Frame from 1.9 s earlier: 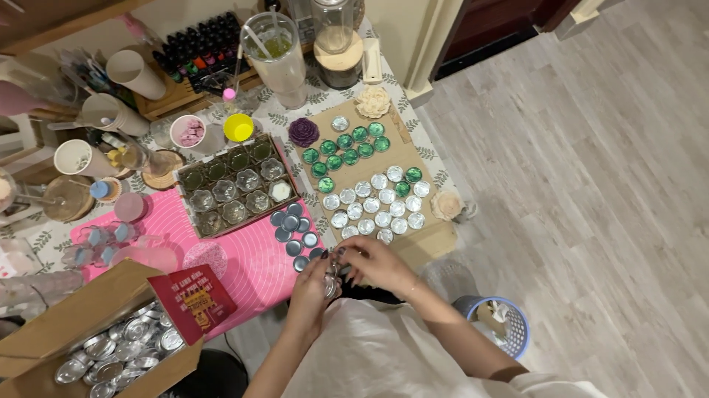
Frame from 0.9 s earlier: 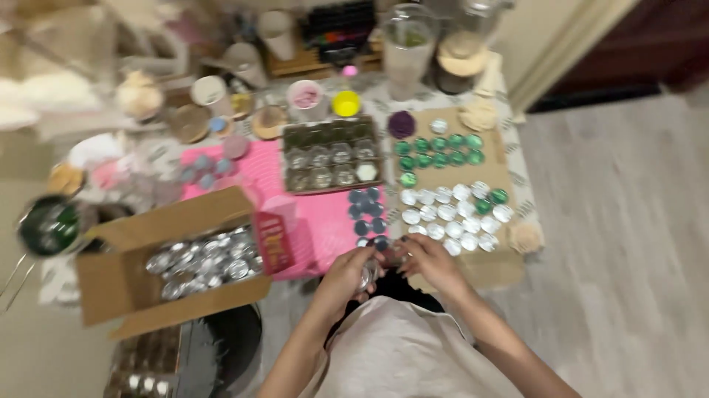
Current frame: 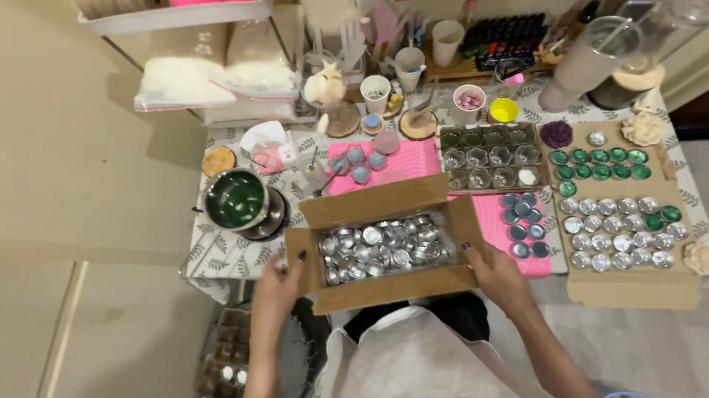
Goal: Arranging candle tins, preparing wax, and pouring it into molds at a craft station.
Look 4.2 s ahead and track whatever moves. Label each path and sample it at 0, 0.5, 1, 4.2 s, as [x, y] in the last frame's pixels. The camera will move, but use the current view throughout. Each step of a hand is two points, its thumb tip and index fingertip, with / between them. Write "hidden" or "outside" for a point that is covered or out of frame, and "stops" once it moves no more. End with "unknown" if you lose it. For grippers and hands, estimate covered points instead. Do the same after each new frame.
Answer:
cardboard box of silver tins: [382, 248] [507, 286] [669, 391] [668, 55]
left hand: [294, 260]/[272, 254] [366, 274]/[367, 266] [567, 344]/[575, 346] unknown
right hand: [466, 249]/[465, 241] [683, 335]/[661, 319] outside outside/[703, 147]

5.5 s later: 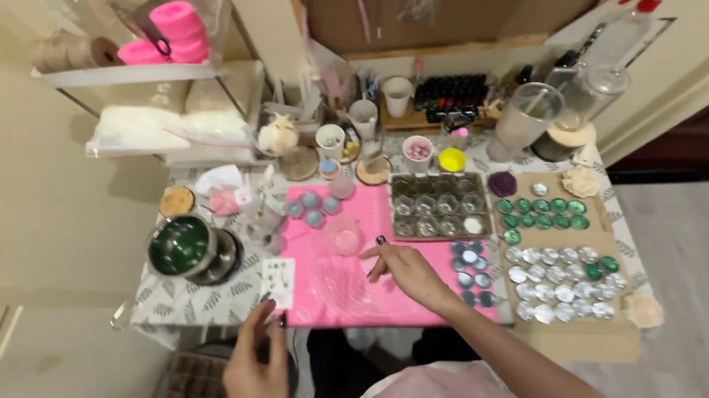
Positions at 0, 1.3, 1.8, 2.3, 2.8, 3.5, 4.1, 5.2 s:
silver metal spoon: [273, 230] [252, 222] [235, 217] [146, 234] [164, 234] [181, 245] [185, 238] [185, 238]
left hand: [270, 323]/[261, 306] [112, 285]/[95, 270] [156, 299]/[150, 291] [154, 295]/[153, 290] [150, 297]/[151, 288] [150, 292]/[127, 262] [158, 306]/[144, 280] [103, 272]/[116, 270]
right hand: [387, 247]/[372, 258] [291, 204]/[295, 208] [284, 206]/[286, 205] [175, 237]/[174, 232] [189, 234]/[187, 231] [203, 259]/[197, 249] [272, 248]/[272, 254] [267, 250]/[267, 255]

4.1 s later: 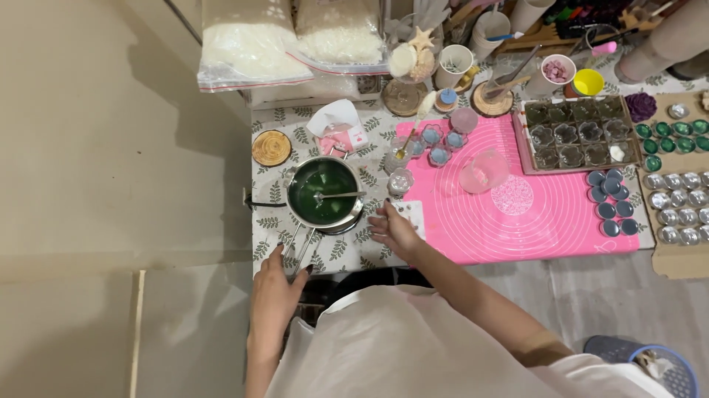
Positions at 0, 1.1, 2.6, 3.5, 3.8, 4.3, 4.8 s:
white tissue: [333, 116] [333, 116] [319, 46] [445, 246] [502, 257] [540, 254] [484, 270]
left hand: [306, 272]/[278, 244] [260, 239]/[262, 235] [289, 61]/[286, 53] [463, 272]/[465, 232] [506, 245]/[508, 232] [548, 264]/[536, 250] [478, 259]/[474, 272]
right hand: [387, 203]/[376, 209] [384, 206]/[371, 210] [470, 272]/[475, 258] [444, 245]/[426, 243] [515, 269]/[489, 259] [560, 255]/[525, 254] [491, 274]/[477, 245]

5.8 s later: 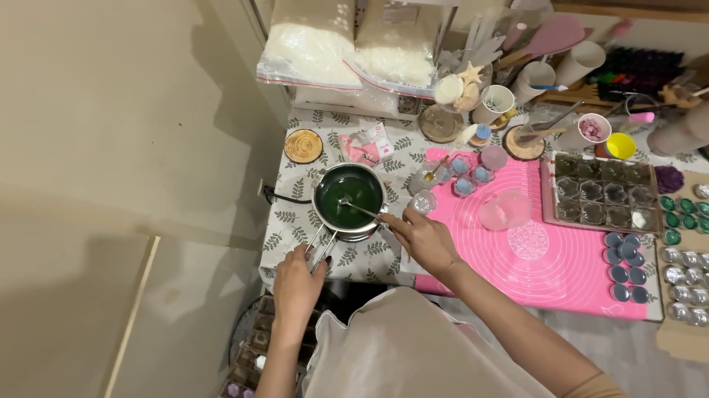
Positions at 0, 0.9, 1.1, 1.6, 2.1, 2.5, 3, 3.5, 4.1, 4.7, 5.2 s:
white tissue: hidden hidden hidden hidden hidden hidden [419, 278] [438, 273] [525, 293] [598, 299] [612, 302]
left hand: [324, 263]/[307, 248] [322, 259]/[313, 244] [323, 259]/[315, 245] [328, 261]/[309, 242] [333, 266]/[303, 241] [368, 271]/[356, 259] [418, 290]/[417, 294] [426, 288]/[434, 289] [511, 292]/[511, 290] [572, 293]/[576, 289] [605, 264]/[608, 262]
right hand: [394, 231]/[382, 213] [394, 223]/[390, 211] [388, 222]/[386, 212] [387, 243]/[388, 233] [393, 239]/[394, 230] [455, 248]/[449, 244] [445, 279]/[432, 277] [471, 264]/[462, 271] [552, 287]/[538, 290] [623, 299]/[604, 293] [646, 293]/[641, 297]

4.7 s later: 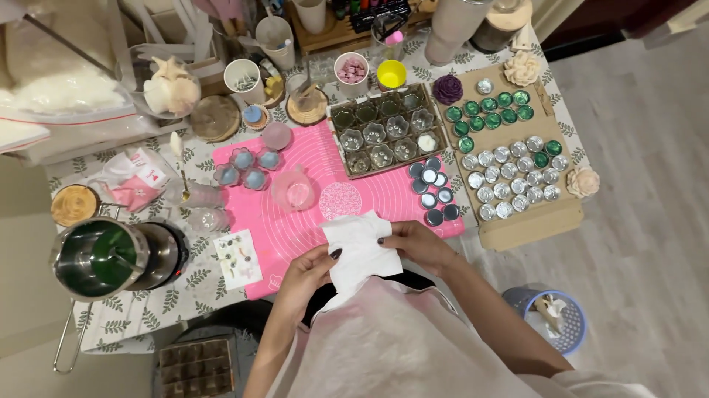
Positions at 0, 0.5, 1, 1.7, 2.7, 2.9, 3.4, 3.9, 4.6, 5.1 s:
white tissue: [361, 250] [363, 255] [307, 232] [335, 255] [349, 244] [360, 205] [283, 211] stops
gold spoon with white handle: [182, 168] [182, 168] [182, 168] [182, 168] [182, 168] [182, 168] [182, 168] [227, 140] [361, 212] [326, 189]
small glass jar with blue wax: [255, 179] [255, 179] [255, 179] [255, 179] [255, 179] [255, 179] [255, 179] [255, 179] [253, 182] [222, 215]
left hand: [333, 256]/[342, 247] [319, 230]/[336, 220] [302, 239]/[308, 237] [319, 245]/[324, 238] [323, 255]/[308, 222] [298, 265]/[275, 236] [250, 298]/[239, 270] [213, 259]/[210, 236] [254, 190]/[232, 172] [182, 230]/[197, 208]
right hand: [382, 241]/[372, 239] [395, 229]/[385, 238] [343, 227]/[333, 227] [359, 235]/[344, 236] [365, 228]/[363, 224] [376, 203]/[376, 201] [211, 175]/[213, 158] [220, 132]/[220, 139] [379, 210]/[372, 211] [339, 189]/[331, 193]

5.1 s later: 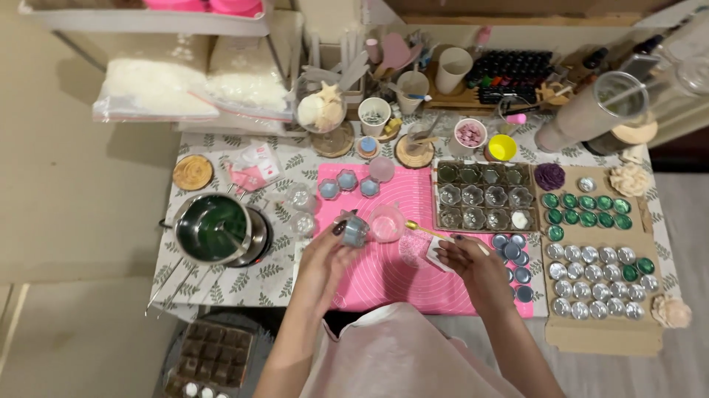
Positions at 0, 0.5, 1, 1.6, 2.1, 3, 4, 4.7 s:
gold spoon with white handle: [443, 237] [429, 229] [422, 247] [390, 256] [387, 243] [375, 256] [385, 265] [387, 257]
small glass jar with blue wax: [353, 230] [361, 242] [355, 246] [365, 250] [364, 247] [361, 259] [367, 275] [371, 264]
left hand: [341, 234]/[349, 219] [343, 241]/[364, 231] [378, 250]/[360, 229] [373, 253]/[359, 233] [371, 254]/[361, 232] [375, 261]/[362, 244] [385, 278]/[373, 261] [386, 267]/[373, 252]
right hand: [465, 242]/[453, 242] [448, 240]/[440, 234] [437, 265]/[431, 258] [398, 280]/[403, 275] [398, 262]/[403, 264] [408, 282]/[405, 275] [397, 263]/[414, 270] [415, 273]/[418, 269]

